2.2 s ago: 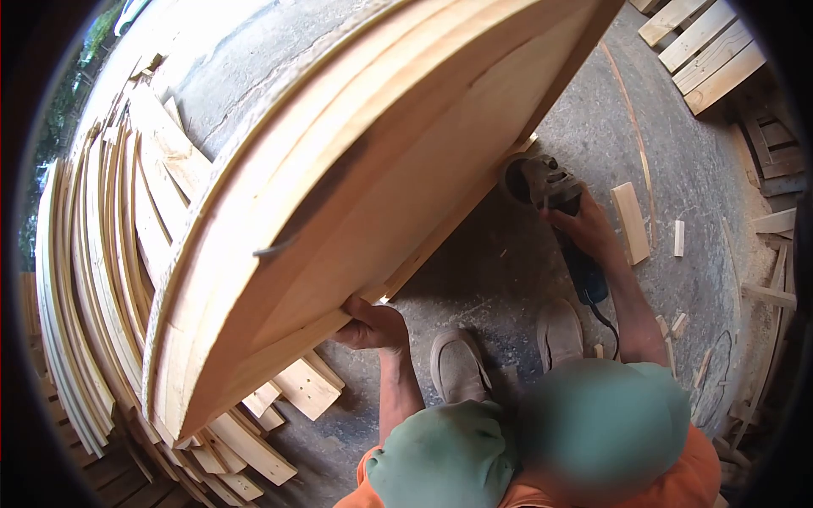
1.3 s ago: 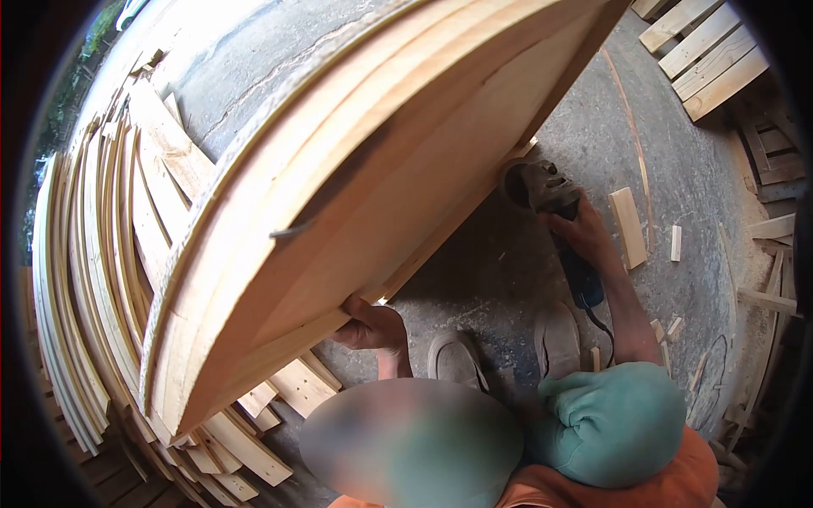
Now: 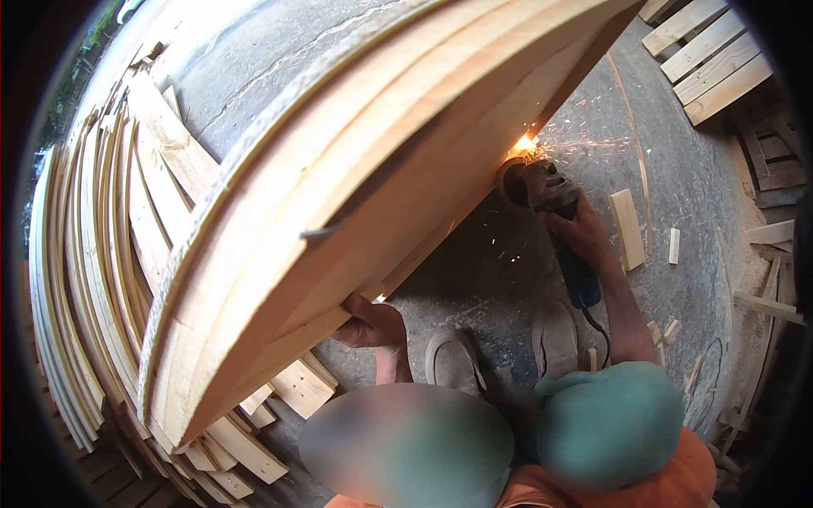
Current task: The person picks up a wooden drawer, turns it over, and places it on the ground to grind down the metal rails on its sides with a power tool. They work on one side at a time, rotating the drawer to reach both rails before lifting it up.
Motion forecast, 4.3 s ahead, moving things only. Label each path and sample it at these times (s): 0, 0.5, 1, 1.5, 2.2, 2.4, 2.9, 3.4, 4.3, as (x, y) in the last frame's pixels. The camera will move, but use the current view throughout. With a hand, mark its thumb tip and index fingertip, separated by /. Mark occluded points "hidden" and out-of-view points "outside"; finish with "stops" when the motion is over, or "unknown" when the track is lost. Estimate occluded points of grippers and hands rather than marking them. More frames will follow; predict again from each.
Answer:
curved wooden drawer panel: (396, 193) (400, 192) (396, 189) (396, 191) (393, 189) (393, 189) (378, 179) (377, 174) (370, 114)
blue and silver angle grinder: (559, 213) (558, 211) (559, 210) (564, 211) (559, 211) (562, 211) (563, 210) (563, 210) (625, 234)
left hand: (348, 299)/(323, 291) (347, 297)/(322, 290) (349, 299)/(320, 293) (350, 297)/(321, 289) (348, 299)/(324, 291) (345, 299)/(323, 291) (342, 296)/(319, 288) (341, 297)/(320, 289) (238, 172)/(225, 182)
right hand: (544, 217)/(567, 193) (543, 214)/(566, 190) (544, 216)/(566, 192) (547, 215)/(567, 192) (543, 216)/(567, 192) (547, 216)/(568, 192) (549, 214)/(570, 192) (545, 215)/(568, 194) (619, 240)/(626, 216)

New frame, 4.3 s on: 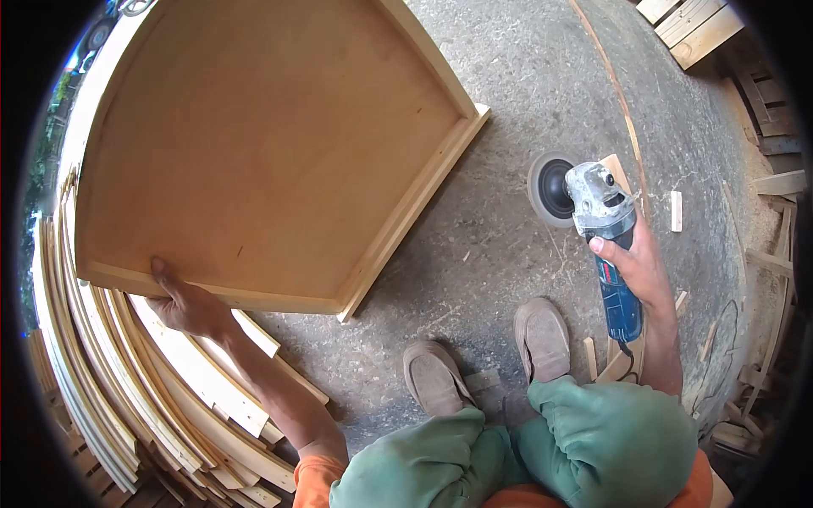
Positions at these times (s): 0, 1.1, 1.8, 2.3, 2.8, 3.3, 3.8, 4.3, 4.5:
curved wooden drawer panel: (273, 146) (272, 162) (276, 187) (276, 186) (271, 180) (279, 176) stops
blue and silver angle grinder: (606, 229) (577, 208) (526, 180) (522, 190) (533, 179) (524, 186) (523, 186) (522, 180) (518, 190)
left hand: (158, 260)/(158, 262) (160, 293)/(155, 297) (176, 360)/(159, 362) (176, 362)/(157, 363) (168, 345)/(156, 349) (170, 348)/(154, 353) stops
right hand: (596, 241)/(608, 201) (562, 227)/(578, 184) (507, 199)/(529, 157) (503, 209)/(526, 164) (514, 204)/(538, 158) (510, 206)/(530, 161) (510, 207)/(529, 159) (506, 200)/(526, 155) (510, 216)/(524, 167)

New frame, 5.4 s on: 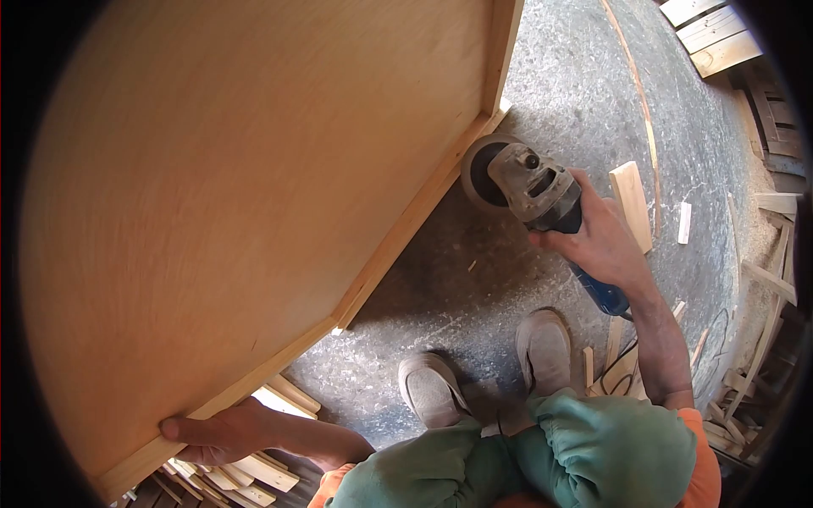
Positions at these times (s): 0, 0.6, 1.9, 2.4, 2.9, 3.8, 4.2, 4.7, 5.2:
curved wooden drawer panel: (257, 190) (254, 191) (210, 222) (257, 185) (271, 164) (259, 220) (267, 220) (266, 224) (259, 228)
blue and silver angle grinder: (555, 208) (557, 209) (526, 273) (557, 322) (543, 331) (551, 213) (543, 206) stops
left hand: (161, 424)/(143, 419) (163, 425)/(143, 421) (148, 415)/(135, 399) (119, 241)/(122, 238) (129, 225)/(136, 225) (149, 436)/(132, 427) (155, 443)/(134, 436) stops
right hand: (536, 237)/(559, 176) (536, 238)/(559, 177) (508, 308)/(530, 234) (544, 353)/(559, 292) (525, 366)/(546, 293) (531, 243)/(555, 181) (522, 238)/(548, 180) (526, 239)/(543, 183) (521, 236)/(550, 177)

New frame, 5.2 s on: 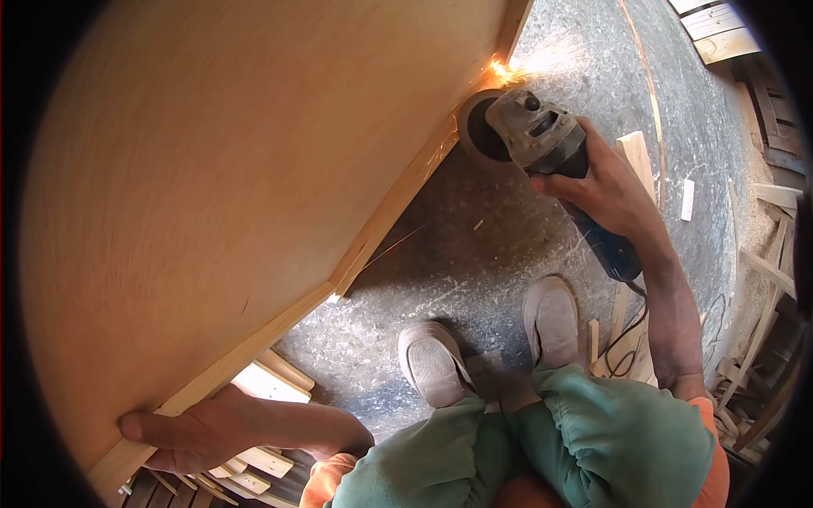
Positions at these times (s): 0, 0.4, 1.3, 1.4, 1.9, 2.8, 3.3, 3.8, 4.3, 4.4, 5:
curved wooden drawer panel: (252, 165) (252, 165) (254, 171) (256, 172) (252, 175) (249, 173) (245, 178) (220, 201) (196, 220) (195, 219) (122, 280)
blue and silver angle grinder: (559, 152) (574, 155) (572, 153) (573, 153) (554, 155) (562, 142) (542, 170) (491, 234) (463, 280) (483, 271) (511, 264)
left hand: (122, 423)/(102, 416) (123, 422)/(103, 418) (125, 424)/(105, 417) (126, 426)/(105, 417) (124, 429)/(102, 416) (129, 431)/(104, 424) (127, 436)/(108, 418) (134, 444)/(115, 416) (143, 453)/(120, 420) (141, 451)/(117, 417) (93, 374)/(71, 358)
right hand: (539, 183)/(564, 128) (551, 185)/(577, 132) (550, 176)/(570, 134) (551, 177)/(571, 136) (534, 184)/(555, 138) (541, 168)/(561, 126) (521, 204)/(547, 145) (474, 272)/(504, 201) (450, 321)/(476, 242) (464, 315)/(494, 234) (488, 306)/(516, 221)

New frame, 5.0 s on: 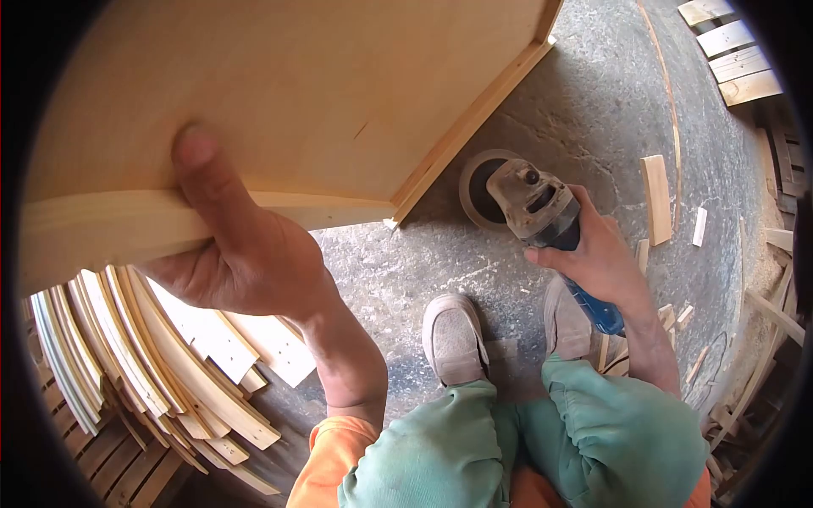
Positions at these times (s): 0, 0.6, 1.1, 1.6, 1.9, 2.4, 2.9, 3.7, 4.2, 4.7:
curved wooden drawer panel: (305, 70) (307, 101) (308, 98) (298, 103) (296, 107) (298, 111) (286, 118) (283, 124) (290, 120) (293, 124)
blue and silver angle grinder: (554, 222) (499, 215) (504, 215) (514, 213) (493, 216) (505, 210) (515, 204) (475, 230) (516, 195) (475, 236)
left hand: (192, 139)/(153, 134) (209, 164)/(192, 153) (217, 159)/(156, 167) (208, 160)/(162, 169) (211, 166)/(161, 171) (232, 174)/(167, 175) (210, 167)/(149, 178) (219, 172)/(157, 176) (217, 172)/(156, 178) (220, 175)/(156, 183)
right hand: (533, 254)/(559, 191) (485, 248)/(508, 191) (490, 248)/(514, 190) (498, 245)/(522, 187) (481, 249)/(505, 190) (489, 244)/(515, 188) (496, 237)/(524, 182) (468, 264)/(490, 205) (500, 228)/(526, 174) (469, 269)/(489, 211)

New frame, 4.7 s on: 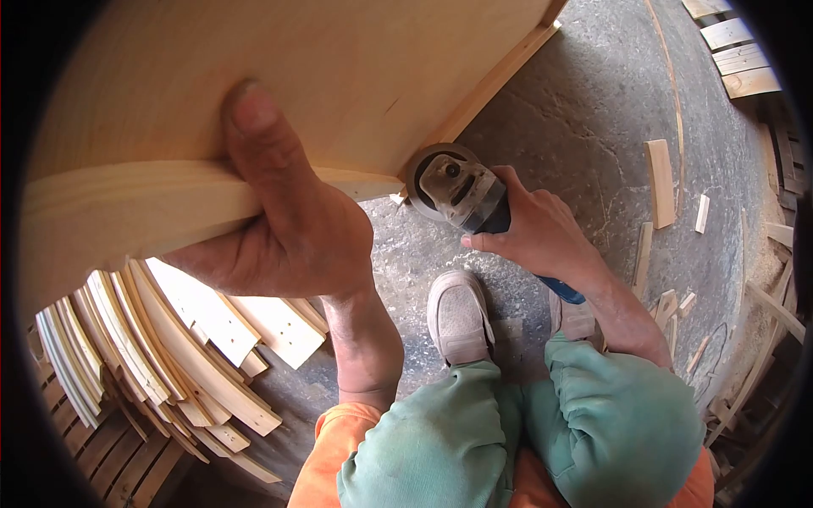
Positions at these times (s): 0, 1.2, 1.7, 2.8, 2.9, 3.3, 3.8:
curved wooden drawer panel: (324, 51) (342, 27) (357, 7) outside outside outside (362, 39)
blue and silver angle grinder: (484, 206) (529, 151) (549, 130) (596, 77) (600, 74) (630, 84) (676, 191)
left hand: (244, 94)/(171, 105) (235, 103)/(169, 126) (230, 108)/(166, 125) (231, 138)/(151, 161) (227, 140)/(154, 162) (212, 110)/(161, 132) (220, 45)/(219, 53)
right hand: (478, 239)/(497, 182) (516, 183)/(539, 132) (536, 158)/(557, 113) (582, 91)/(603, 67) (587, 85)/(604, 65) (621, 96)/(631, 78) (684, 198)/(673, 179)

